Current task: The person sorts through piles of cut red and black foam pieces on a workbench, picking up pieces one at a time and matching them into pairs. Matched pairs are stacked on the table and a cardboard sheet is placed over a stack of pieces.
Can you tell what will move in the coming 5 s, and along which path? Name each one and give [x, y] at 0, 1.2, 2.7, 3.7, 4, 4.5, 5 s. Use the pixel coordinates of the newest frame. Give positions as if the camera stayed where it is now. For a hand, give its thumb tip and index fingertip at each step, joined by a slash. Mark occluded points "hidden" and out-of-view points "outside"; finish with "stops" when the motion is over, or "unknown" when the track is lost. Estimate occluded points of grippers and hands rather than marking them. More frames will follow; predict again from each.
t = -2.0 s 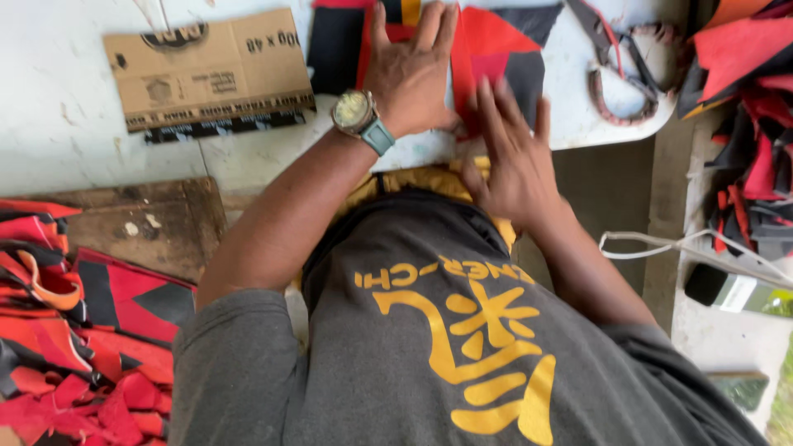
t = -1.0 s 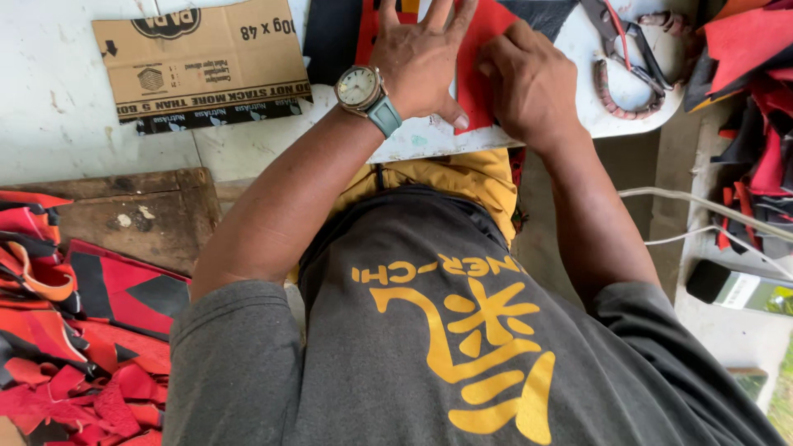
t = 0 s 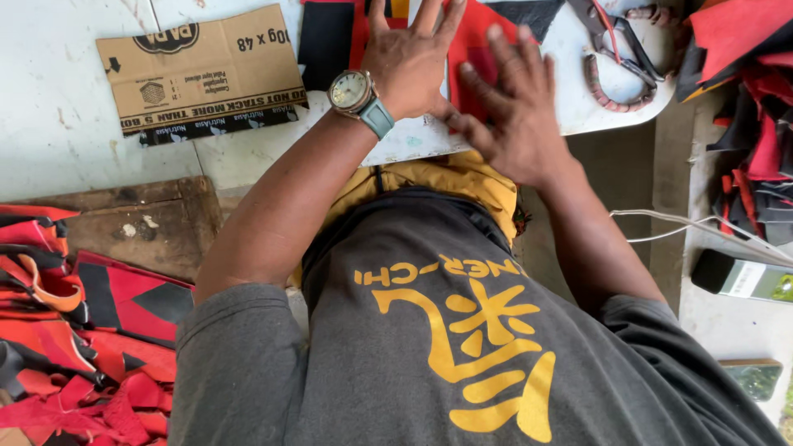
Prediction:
printed brown cardboard sheet: [202, 74] [202, 74] [202, 74] [218, 87] [103, 30] [437, 37] [423, 46]
red and black patchwork piece with yellow patch: [352, 35] [352, 35] [365, 57] [377, 50] [377, 50] [377, 50] hidden
red and black patchwork piece with magenta patch: [496, 59] [496, 59] [479, 39] [478, 38] [478, 38] [478, 38] hidden
left hand: [452, 122]/outside [452, 129]/outside [411, 111]/[392, 42] [194, 77]/[112, 54] [4, 40]/outside [339, 28]/[337, 16] [338, 37]/[322, 29]
right hand: [472, 130]/[474, 85] [478, 164]/[492, 142] [461, 106]/[464, 70] [530, 59]/[565, 45] [596, 35]/[596, 25] [543, 54]/[547, 46] [521, 59]/[536, 53]

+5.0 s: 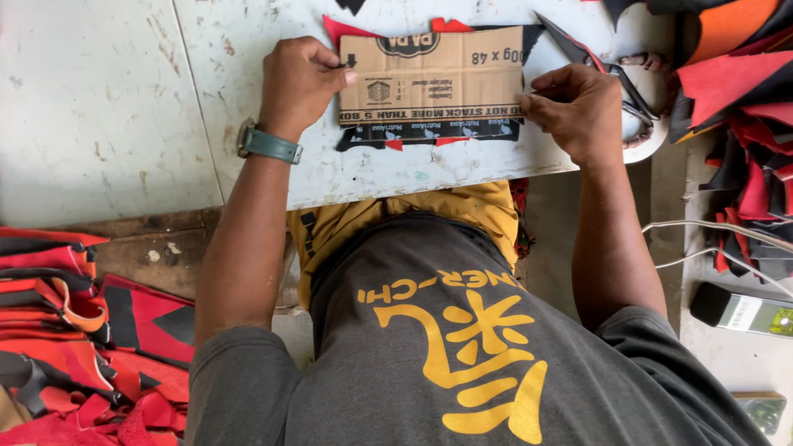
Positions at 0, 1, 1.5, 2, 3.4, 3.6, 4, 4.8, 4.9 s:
printed brown cardboard sheet: [431, 84] [449, 90] [454, 87] [428, 89] stops
left hand: [352, 73]/[337, 65] [380, 93]/[360, 53] [388, 85]/[376, 42] [392, 125]/[384, 75] [423, 151]/[454, 100] [441, 167]/[464, 96] [424, 138]/[451, 104] [412, 131]/[447, 108] [410, 115]/[442, 107]
right hand: [524, 95]/[538, 90] [548, 108]/[559, 87] [554, 103]/[565, 88] [541, 144]/[566, 116] [522, 161]/[556, 107] [537, 139]/[556, 136] [559, 116]/[557, 115] [578, 106]/[586, 113] [568, 108]/[581, 112]

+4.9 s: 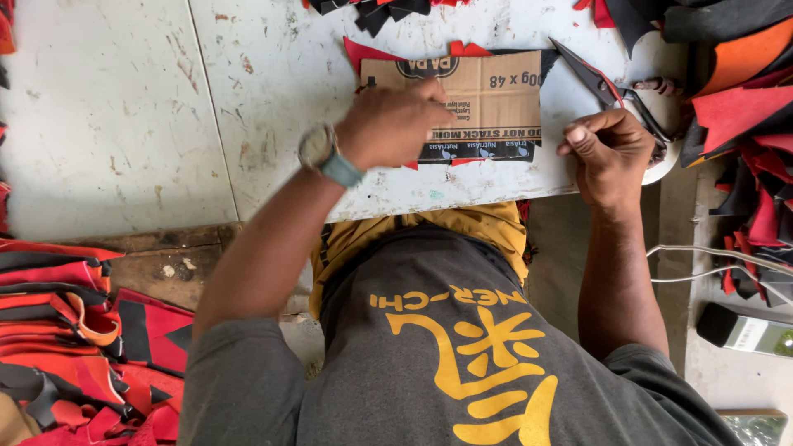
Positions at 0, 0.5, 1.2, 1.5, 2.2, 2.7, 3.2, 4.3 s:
left hand: [420, 129]/[452, 121] [415, 126]/[448, 110] [430, 134]/[447, 107] [423, 136]/[446, 109] [406, 133]/[370, 50] [404, 134]/[373, 60] [408, 123]/[378, 54] [398, 117]/[372, 52]
right hand: [577, 126]/[590, 130] [601, 110]/[587, 112] [596, 102]/[584, 106] [716, 121]/[656, 126] [587, 129]/[573, 133] [585, 127]/[571, 134] [588, 118]/[576, 125] [627, 112]/[585, 135]

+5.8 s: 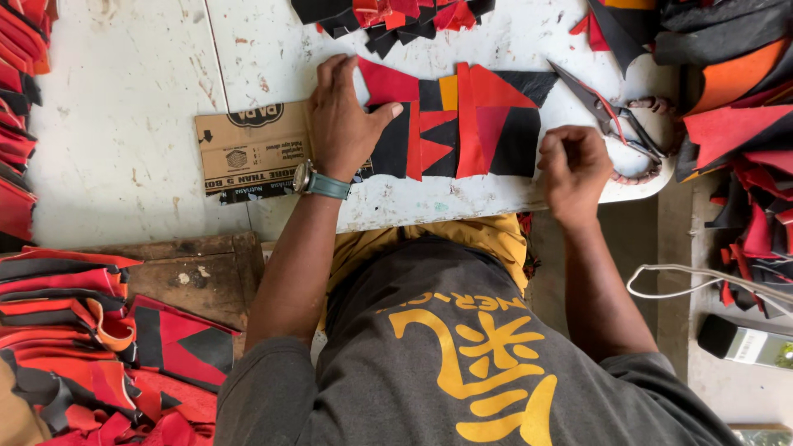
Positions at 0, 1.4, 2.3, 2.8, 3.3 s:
printed brown cardboard sheet: [283, 149] [283, 149] [283, 149] [283, 149] [316, 121]
red and black patchwork piece with yellow patch: [406, 121] [364, 105] outside outside hidden
red and black patchwork piece with magenta patch: [499, 120] [503, 105] [496, 110] [487, 104] hidden
left hand: [398, 109]/[351, 59] [341, 110]/[327, 67] unknown
right hand: [550, 136]/[554, 136] [487, 165]/[503, 125] [482, 167]/[492, 134] [510, 143]/[505, 123] [717, 0]/outside

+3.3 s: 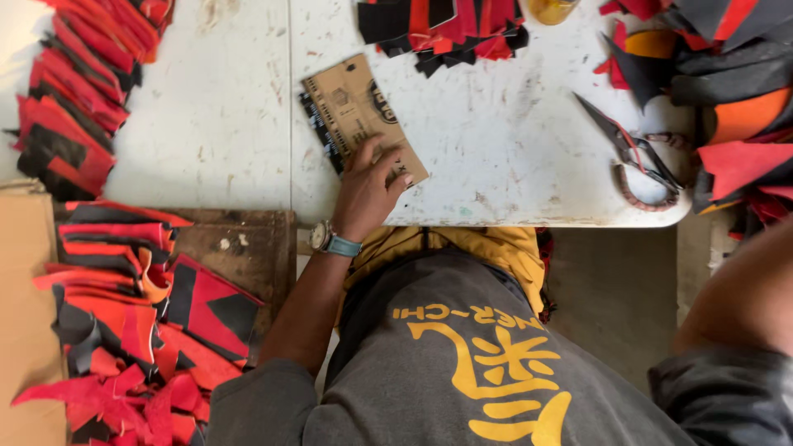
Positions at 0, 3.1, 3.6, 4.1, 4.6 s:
printed brown cardboard sheet: [363, 128] [488, 140] [511, 163] stops
mostly black patchwork piece with orange-red stripe: hidden [235, 120] [447, 139] [379, 160] [372, 152]
mostly red patchwork piece with black corner: hidden hidden [502, 138] [527, 137] [540, 148]
left hand: [409, 178]/[398, 150] [228, 104]/[200, 79] [442, 159]/[429, 127] [368, 149]/[353, 111] [496, 144]/[513, 136]
right hand: [730, 62]/[742, 38] [516, 216]/[518, 172] [513, 133]/[473, 123] [521, 152]/[526, 120] [534, 142]/[531, 132]

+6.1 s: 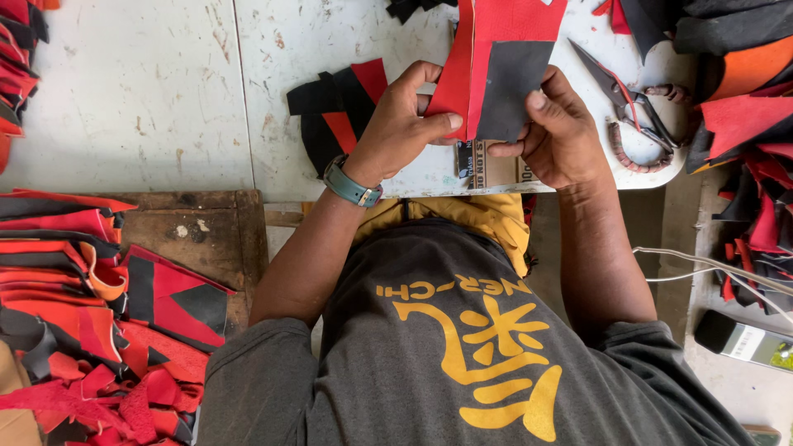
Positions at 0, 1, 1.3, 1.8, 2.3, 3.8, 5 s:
mostly red patchwork piece with black corner: [496, 64] [492, 63] [497, 60] [484, 70] [501, 66] [497, 90] [483, 77]
left hand: [459, 117]/[453, 80] [471, 112]/[454, 54] [473, 102]/[471, 63] [463, 99]/[467, 64] [462, 88]/[462, 49] [464, 90]/[447, 87] [444, 89]/[438, 67]
right hand: [532, 89]/[521, 69] [484, 110]/[522, 62] [479, 120]/[507, 70] [494, 99]/[493, 39] [473, 102]/[504, 52] [486, 105]/[500, 48] [461, 96]/[482, 31]

